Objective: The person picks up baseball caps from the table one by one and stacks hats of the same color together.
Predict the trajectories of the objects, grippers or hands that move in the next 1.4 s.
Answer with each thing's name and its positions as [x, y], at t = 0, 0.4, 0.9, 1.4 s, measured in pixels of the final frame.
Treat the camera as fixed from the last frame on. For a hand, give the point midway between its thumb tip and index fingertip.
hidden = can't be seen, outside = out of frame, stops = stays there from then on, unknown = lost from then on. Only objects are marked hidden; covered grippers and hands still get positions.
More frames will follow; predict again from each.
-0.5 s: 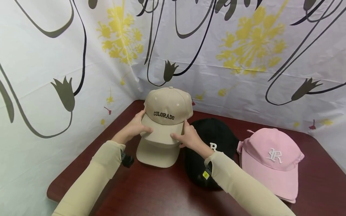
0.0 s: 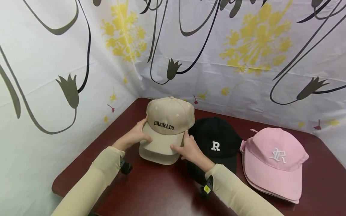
beige Colorado baseball cap: [168, 124] [167, 129] [166, 135] hidden
left hand: [152, 127] [155, 131] [157, 136] unknown
right hand: [182, 135] [182, 141] [179, 146] unknown

